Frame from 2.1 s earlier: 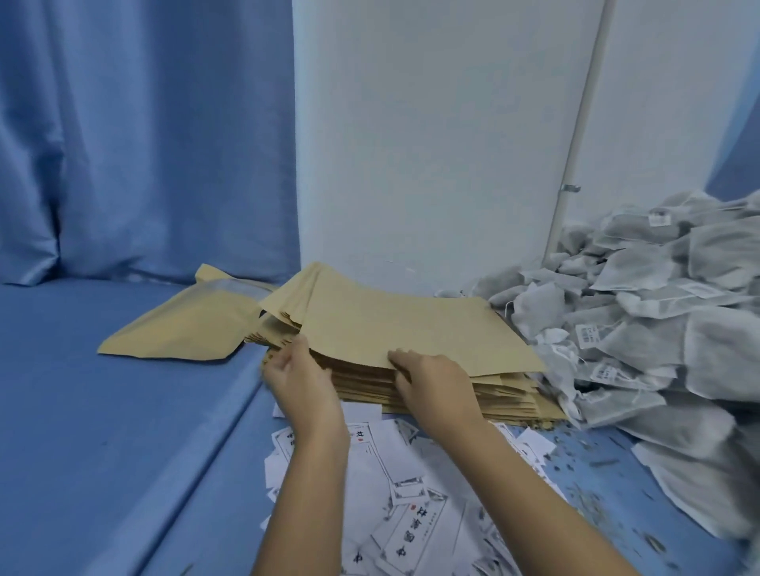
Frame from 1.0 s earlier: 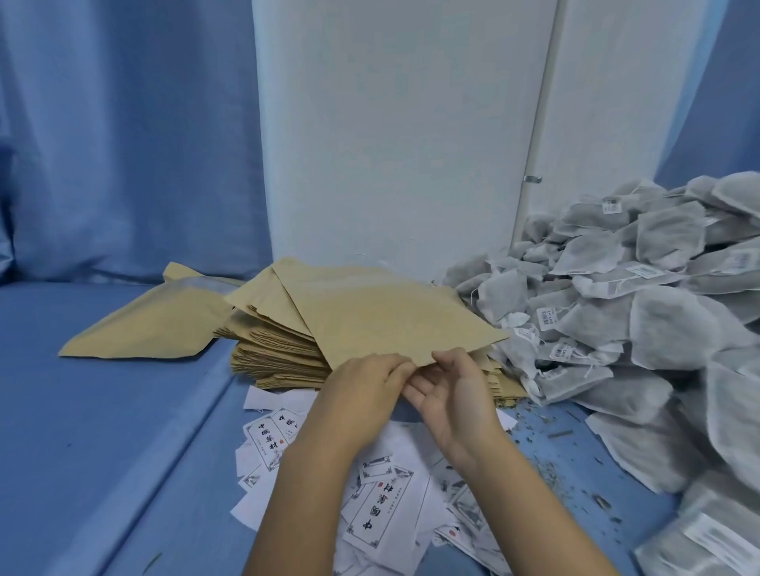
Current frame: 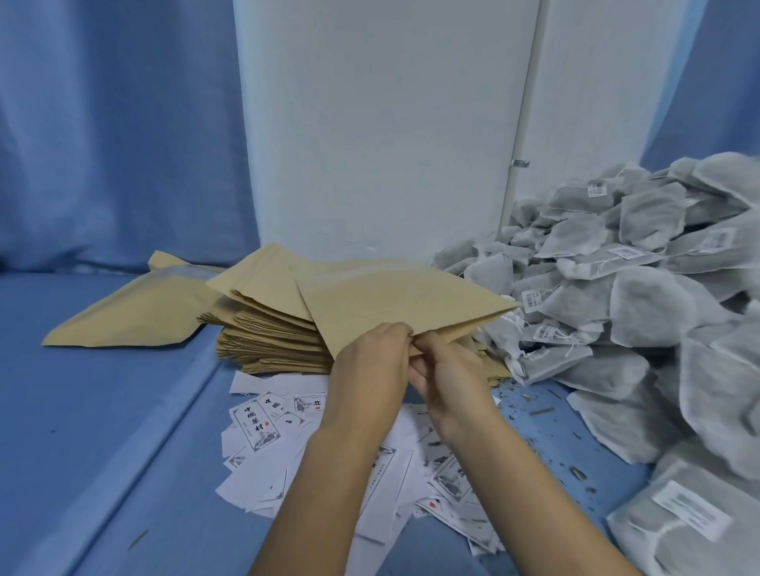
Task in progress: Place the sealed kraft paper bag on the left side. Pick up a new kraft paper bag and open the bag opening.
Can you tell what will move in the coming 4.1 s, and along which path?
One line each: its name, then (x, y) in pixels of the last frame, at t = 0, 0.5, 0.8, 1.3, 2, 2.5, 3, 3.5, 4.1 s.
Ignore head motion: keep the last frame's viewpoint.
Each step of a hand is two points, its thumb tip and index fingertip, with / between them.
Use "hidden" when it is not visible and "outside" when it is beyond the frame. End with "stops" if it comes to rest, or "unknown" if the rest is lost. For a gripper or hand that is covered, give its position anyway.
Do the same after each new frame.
kraft paper bag: (398, 303) (418, 309) (424, 306) (374, 262) (399, 283) (383, 297) (375, 314) (365, 294) (377, 311)
left hand: (402, 333)/(408, 334) (351, 352)/(379, 314) (364, 339)/(371, 288) (357, 325)/(372, 293) (372, 352)/(389, 326) (344, 323)/(277, 281) (310, 328)/(303, 287) (294, 360)/(281, 297) (313, 359)/(301, 294)
right hand: (410, 342)/(415, 342) (454, 323)/(438, 323) (433, 327)/(434, 313) (430, 344)/(382, 288) (447, 348)/(413, 301) (438, 357)/(402, 315) (463, 355)/(451, 359) (467, 355)/(452, 299) (459, 367)/(457, 304)

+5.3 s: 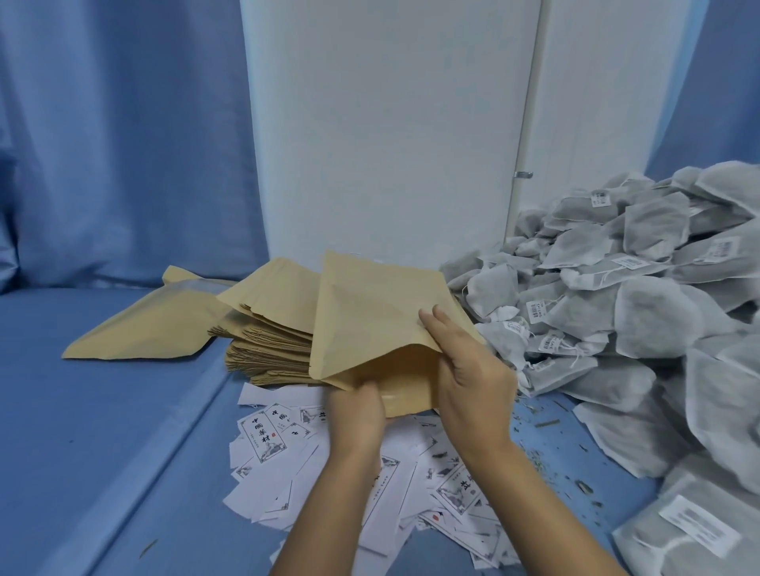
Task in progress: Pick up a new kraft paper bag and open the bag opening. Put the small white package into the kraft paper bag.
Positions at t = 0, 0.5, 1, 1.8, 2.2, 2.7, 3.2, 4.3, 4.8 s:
kraft paper bag: (382, 323) (385, 318) (381, 326) (391, 327) (400, 275) (395, 248) (406, 253) (388, 283) (383, 278)
bunch of white sachets: hidden hidden hidden hidden (498, 285) (481, 294) (495, 277) (488, 316) (480, 309)
left hand: (372, 384)/(375, 361) (353, 361)/(342, 323) (312, 353)/(312, 299) (345, 315)/(341, 291) (343, 262)/(334, 247) (340, 240)/(332, 230) (344, 249)/(342, 239) (301, 284)/(304, 278) (297, 283)/(306, 281)
right hand: (454, 350)/(429, 310) (459, 358)/(431, 317) (450, 356)/(461, 319) (510, 328)/(472, 318) (463, 291)/(462, 277) (478, 307)/(472, 294) (508, 299)/(497, 275) (486, 345)/(510, 303) (506, 335)/(503, 277)

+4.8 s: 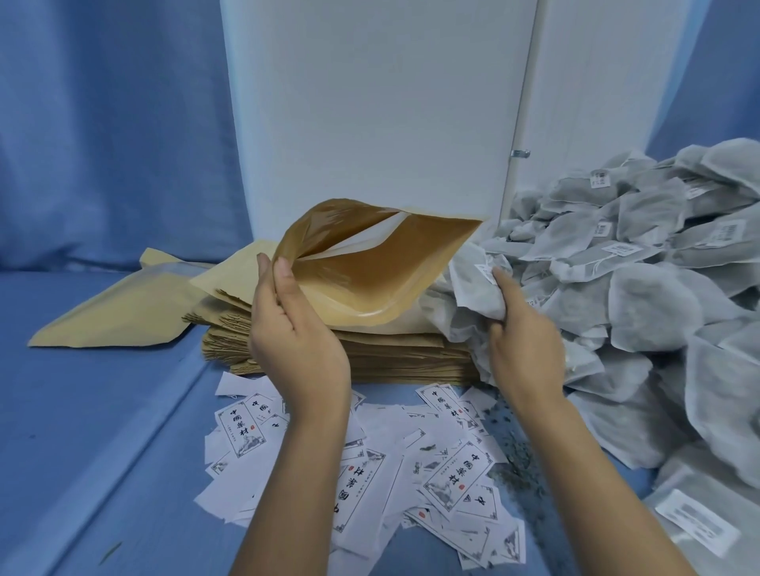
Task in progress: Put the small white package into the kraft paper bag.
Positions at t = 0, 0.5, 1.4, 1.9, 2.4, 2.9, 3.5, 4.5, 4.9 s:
bunch of white sachets: (473, 295) (460, 312) (473, 325) (476, 331) (480, 310) (453, 324) (463, 308) (451, 376) (414, 315)
left hand: (270, 266)/(283, 264) (266, 267)/(280, 260) (272, 271)/(284, 266) (285, 271)/(292, 260) (286, 273)/(298, 268) (279, 273)/(292, 267) (271, 271)/(288, 265) (293, 274)/(293, 240) (349, 301)/(341, 271)
right hand: (500, 322)/(497, 261) (480, 311)/(468, 313) (489, 332)/(493, 336) (505, 319)/(505, 300) (510, 313)/(501, 284) (441, 316)/(460, 291) (467, 306)/(466, 272) (450, 323)/(442, 338) (431, 294)/(418, 291)

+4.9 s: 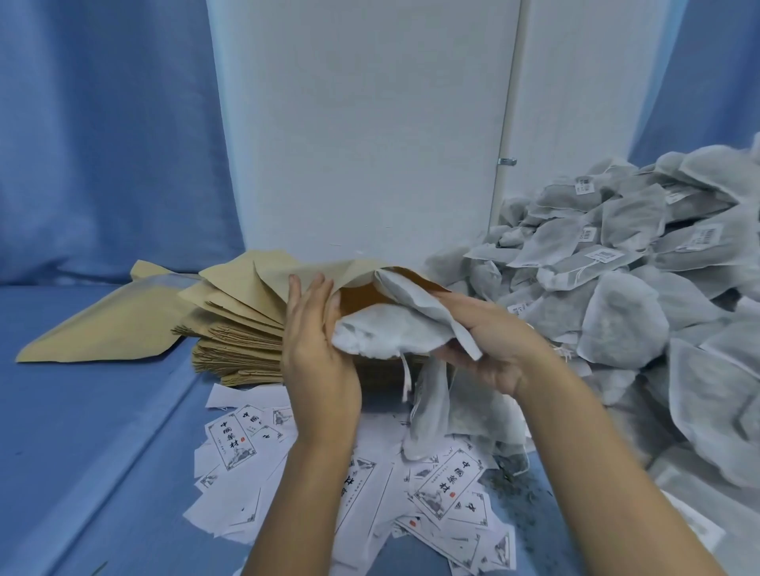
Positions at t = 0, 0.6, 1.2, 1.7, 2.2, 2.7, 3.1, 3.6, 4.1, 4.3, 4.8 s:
kraft paper bag: (350, 283) (383, 295) (387, 300) (389, 312) (386, 309) (394, 309) (386, 294) (379, 297) (399, 302) stops
bunch of white sachets: (401, 323) (410, 312) (396, 312) (383, 312) (376, 301) (382, 301) (368, 286) hidden hidden hidden hidden
bunch of white sachets: (445, 410) (445, 410) (445, 410) (437, 415) (449, 382) (473, 385) (457, 385) (418, 334) (391, 323) (393, 320) (398, 311)
left hand: (337, 310)/(329, 281) (372, 299)/(368, 278) (363, 299)/(359, 282) (340, 305)/(336, 290) (321, 300)/(332, 295) (323, 299)/(339, 293) (311, 296)/(329, 286) (358, 305)/(358, 292) (370, 301)/(375, 291) stops
right hand: (418, 302)/(406, 299) (403, 311)/(412, 303) (394, 306)/(391, 331) (427, 364)/(447, 374) (450, 354)/(464, 357) (462, 357)/(482, 340) (443, 364)/(431, 324) (425, 314)/(414, 312) (398, 307)/(388, 327) (403, 306)/(400, 332) (412, 294)/(409, 318)

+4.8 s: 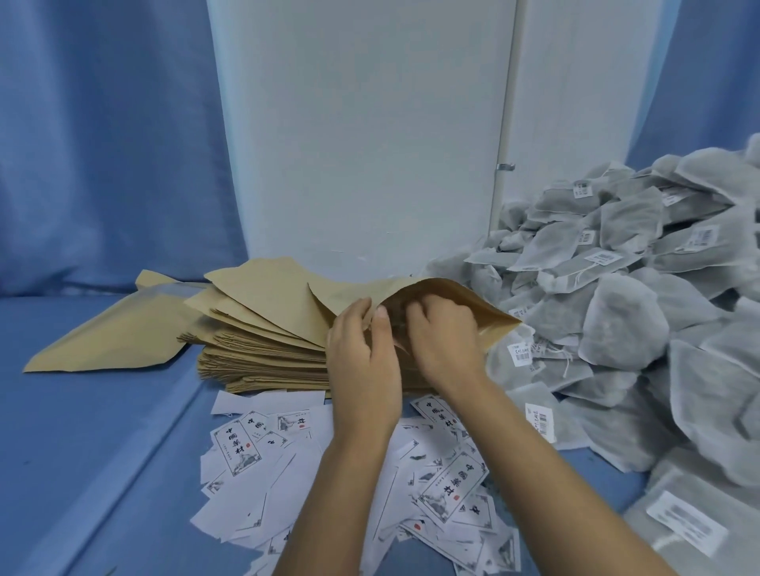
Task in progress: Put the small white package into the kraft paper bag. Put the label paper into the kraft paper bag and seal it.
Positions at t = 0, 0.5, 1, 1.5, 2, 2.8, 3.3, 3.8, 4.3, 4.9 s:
kraft paper bag: (406, 306) (411, 316) (412, 317) (408, 317) (401, 309) (407, 306) (415, 308) (412, 319) stops
white sachet with barcode tag: (511, 356) (504, 354) (502, 355) (476, 395) (437, 345) hidden hidden (397, 319) stops
left hand: (377, 306)/(375, 294) (360, 306)/(367, 297) (355, 307)/(368, 303) (354, 307)/(368, 307) (390, 313)/(389, 298) (391, 318)/(391, 318) (384, 312)/(385, 298) (364, 312)/(370, 300) stops
right hand: (413, 299)/(410, 322) (508, 358)/(520, 344) (488, 349)/(501, 346) (446, 376)/(439, 361) (441, 330)/(441, 341) (417, 301)/(418, 316) (406, 305)/(398, 319) (382, 438)/(398, 418) (380, 448)/(392, 419) (395, 406)/(392, 413)

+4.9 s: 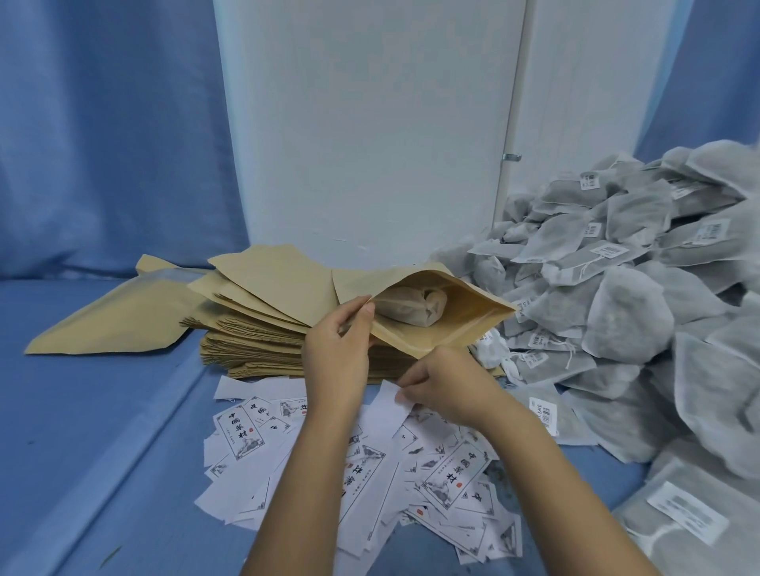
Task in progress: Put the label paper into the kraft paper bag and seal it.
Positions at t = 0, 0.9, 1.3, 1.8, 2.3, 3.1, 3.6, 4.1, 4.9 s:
white sachet with barcode tag: (410, 305) (414, 304) (416, 302) (434, 310) (430, 307) hidden hidden hidden hidden
white paper label: (386, 410) (409, 331) (414, 323) hidden hidden hidden hidden hidden hidden
left hand: (366, 302)/(376, 291) (382, 307)/(391, 300) (383, 306)/(389, 297) (394, 310)/(396, 299) (374, 311)/(360, 308) (402, 347)/(402, 360) (396, 342)/(396, 357) (392, 345)/(388, 352) (393, 343)/(388, 349)
right hand: (399, 394)/(395, 401) (429, 329)/(412, 322) (436, 324)/(423, 314) (429, 336)/(402, 334) (382, 310)/(377, 372) (402, 345)/(394, 357) (404, 337)/(411, 360) (418, 339)/(427, 356) (430, 336)/(433, 354)

